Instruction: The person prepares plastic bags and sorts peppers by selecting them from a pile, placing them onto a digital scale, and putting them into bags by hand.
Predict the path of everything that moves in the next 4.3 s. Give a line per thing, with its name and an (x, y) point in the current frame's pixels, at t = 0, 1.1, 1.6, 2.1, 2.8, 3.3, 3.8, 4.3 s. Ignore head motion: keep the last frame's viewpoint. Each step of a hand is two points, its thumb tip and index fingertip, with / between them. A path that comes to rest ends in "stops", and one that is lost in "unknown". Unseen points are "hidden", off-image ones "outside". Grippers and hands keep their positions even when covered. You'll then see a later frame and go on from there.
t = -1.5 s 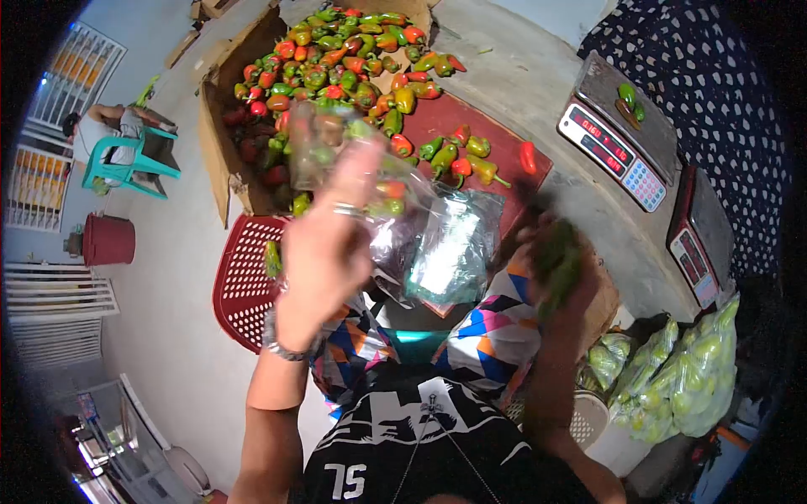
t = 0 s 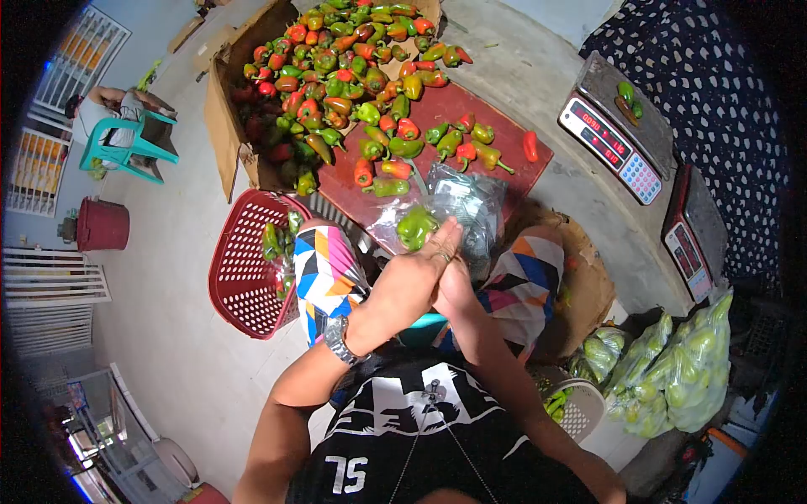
clear plastic bag: (422, 224) (421, 205) (405, 160) (389, 137) (371, 139) (448, 169) (446, 218) (440, 227)
handful of green peppers: (416, 228) (408, 199) (390, 174) (418, 155) (409, 148) (422, 177) (432, 203) (422, 207)
green and brownish pepper pair: (628, 101) (628, 101) (628, 101) (628, 101) (619, 87) (554, 147) (475, 245) (451, 239)
left hand: (425, 278)/(457, 227) (436, 267)/(451, 197) (371, 193)/(384, 107) (331, 166)/(351, 81) (304, 152)/(316, 83) (408, 210)/(438, 124) (461, 280)/(490, 230) (460, 296)/(497, 255)
right hand: (437, 237)/(427, 217) (407, 198)/(415, 193) (570, 109)/(549, 87) (643, 101)/(654, 101) (615, 95)/(626, 80) (591, 153)/(535, 143) (466, 273)/(473, 246) (476, 228)/(445, 217)

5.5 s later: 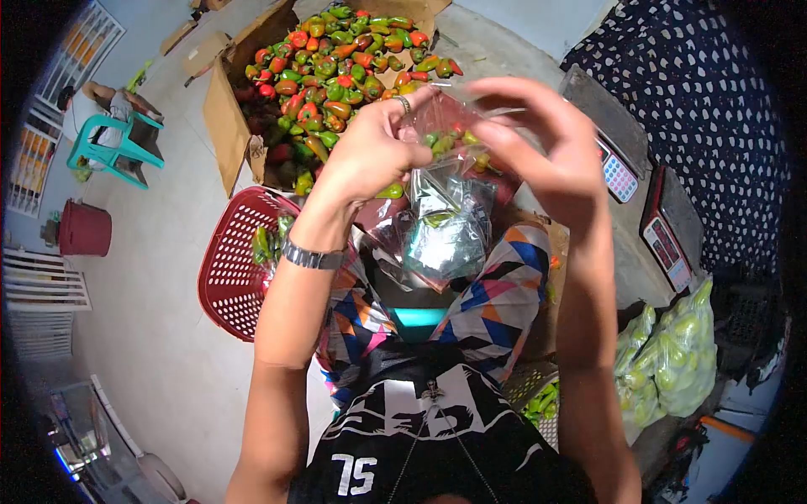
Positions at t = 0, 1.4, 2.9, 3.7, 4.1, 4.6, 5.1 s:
clear plastic bag: (441, 183) (422, 230) (392, 267) (466, 282) (559, 176) (518, 173) (524, 161)
handful of green peppers: (435, 220) (422, 250) (384, 280) (469, 290) (570, 173) (521, 171) (529, 159)
left hand: (425, 157)/(435, 98) (432, 233)/(432, 201) (402, 227)/(403, 242) (459, 205)/(464, 214) (501, 171)/(507, 174) (496, 168)/(499, 162) (495, 177)/(496, 172)
right hand: (468, 149)/(475, 95) (409, 133)/(397, 164) (418, 235)/(429, 224) (440, 221)/(432, 238) (488, 207)/(472, 228) (491, 205)/(471, 206) (496, 196)/(481, 212)

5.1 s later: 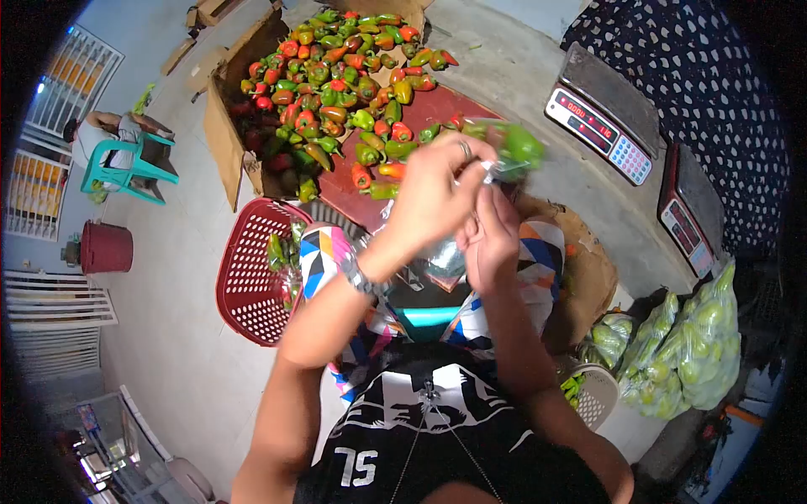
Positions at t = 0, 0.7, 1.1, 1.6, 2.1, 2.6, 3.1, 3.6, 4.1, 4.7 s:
clear plastic bag: (511, 151) (441, 230) (443, 257) (434, 252) (432, 255) (439, 229) (435, 230) (437, 276) (431, 237) (426, 235)
handful of green peppers: (517, 149) (435, 240) (439, 272) (425, 257) (428, 264) (431, 269) (433, 274) (435, 279) (435, 234) (429, 230)
left hand: (480, 171)/(482, 165) (452, 195)/(457, 188) (443, 226)/(449, 220) (425, 230)/(430, 220) (419, 223)/(422, 216) (429, 236)/(431, 225) (427, 249)/(428, 238) (424, 262)/(424, 259) (420, 257)/(423, 253) (414, 248)/(419, 251)
right hand: (484, 191)/(470, 209) (468, 190)/(461, 210) (460, 220)/(465, 204) (440, 228)/(443, 224) (445, 214)/(445, 223) (436, 244)/(439, 230) (437, 248)/(440, 238) (433, 261)/(435, 253) (424, 258)/(431, 253) (425, 253)/(432, 249)

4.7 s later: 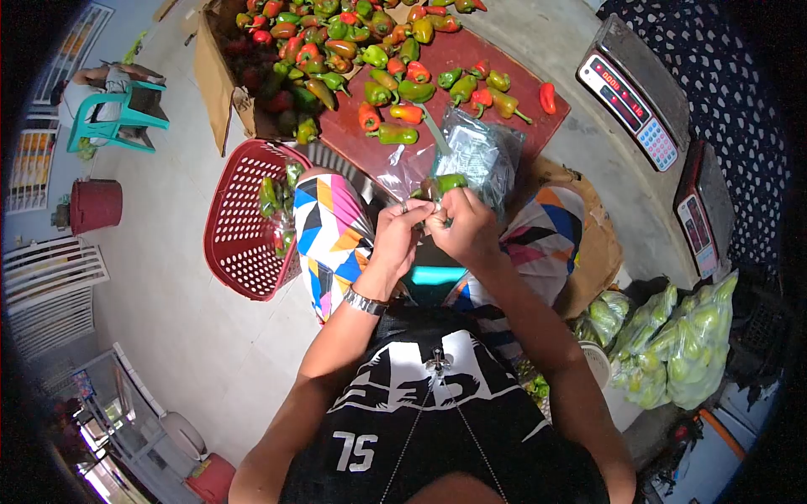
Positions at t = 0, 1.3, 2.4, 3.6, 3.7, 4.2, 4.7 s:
clear plastic bag: (441, 189) (445, 218) (286, 226) (284, 235) stops
handful of green peppers: (446, 185) (439, 224) (287, 224) hidden hidden hidden hidden
clear plastic bag: hidden hidden (451, 185) (442, 198) (446, 195) (439, 199) (431, 204)
left hand: (428, 204)/(433, 207) (435, 205)/(437, 194) (259, 223)/(261, 227) (411, 184)/(399, 169) (407, 180)/(412, 172) (397, 201)/(401, 201) (411, 228)/(403, 228)
right hand: (439, 210)/(449, 207) (444, 167)/(448, 169) (483, 182)/(488, 174) (466, 204)/(470, 207) (470, 204)/(473, 208) (470, 191)/(473, 187) (413, 228)/(421, 219)

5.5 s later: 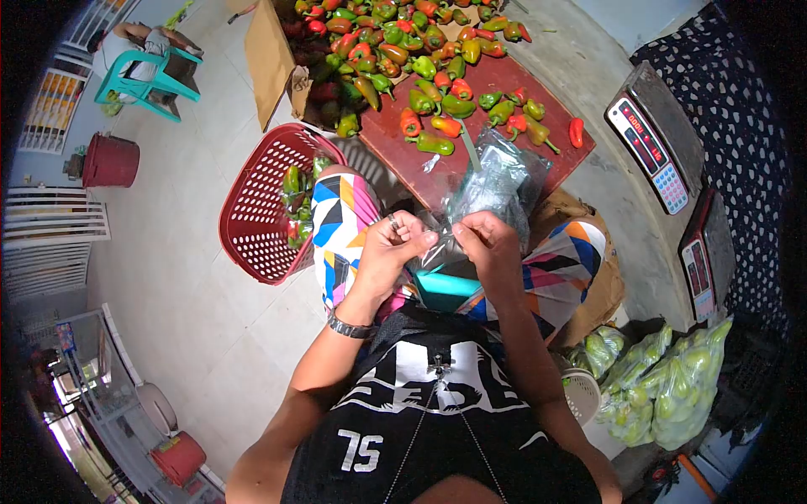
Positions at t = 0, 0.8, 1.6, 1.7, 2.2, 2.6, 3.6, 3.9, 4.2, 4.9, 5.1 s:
clear plastic bag: (448, 227) (395, 224) (399, 207) (396, 206) (396, 207) (391, 204) (414, 206) (417, 200) stops
red pepper: (576, 132) (576, 132) (574, 123) (573, 124) hidden hidden hidden hidden hidden (684, 140) (684, 142)
long olive-orange pepper: (367, 91) (367, 91) (367, 91) (367, 91) (367, 91) (365, 86) (660, 123) (675, 125) stops
left hand: (429, 234)/(419, 236) (355, 244)/(365, 243) (368, 229)/(387, 182) (364, 230)/(384, 182) (363, 225)/(383, 180) (360, 223)/(378, 178) (380, 222)/(401, 178) stops
right hand: (456, 228)/(458, 233) (437, 228)/(443, 221) (567, 125)/(579, 113) (564, 128)/(577, 115) (449, 76)/(451, 76) (361, 101)/(380, 101) (650, 127)/(655, 135) (674, 133)/(685, 141) (698, 139)/(698, 150) stops

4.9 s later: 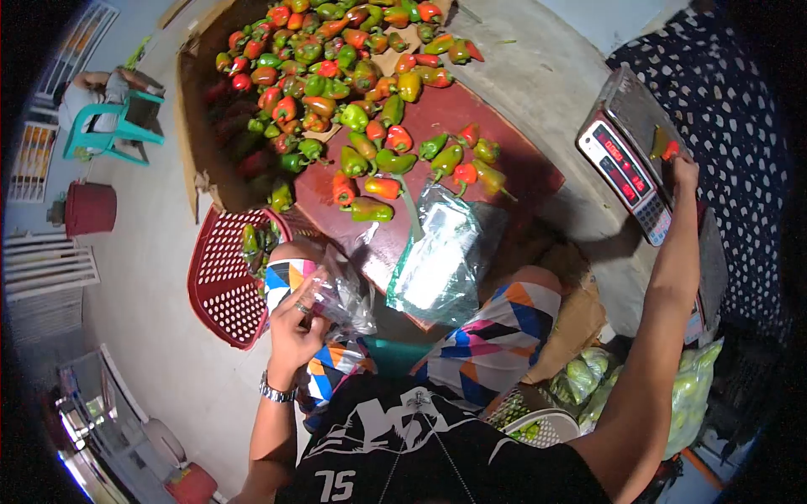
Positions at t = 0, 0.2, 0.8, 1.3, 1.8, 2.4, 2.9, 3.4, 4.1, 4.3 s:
clear plastic bag: (344, 295) (339, 300) (341, 307) (333, 310) (351, 321) (351, 315) (362, 312) (359, 294) (357, 292) (350, 296)
bunch of bright green peppers: (301, 156) (301, 156) (292, 156) (309, 156) (416, 188) (470, 222) (580, 230) (647, 116) (651, 123) (651, 123)
left hand: (313, 320)/(324, 278) (310, 321)/(321, 280) (315, 326)/(324, 285) (308, 325)/(315, 288) (320, 332)/(332, 295) (321, 327)/(332, 290) (330, 324)/(343, 286) (327, 318)/(336, 277) (325, 315)/(333, 274) (318, 320)/(326, 275)
right hand: (672, 152)/(677, 157) (680, 156)/(684, 163) (292, 177)/(295, 154) (322, 140)/(306, 145) (467, 144)/(403, 162) (499, 209)/(464, 182) (603, 210)/(574, 194) (635, 111)/(657, 103) (708, 125)/(705, 132) (585, 218)/(580, 220)

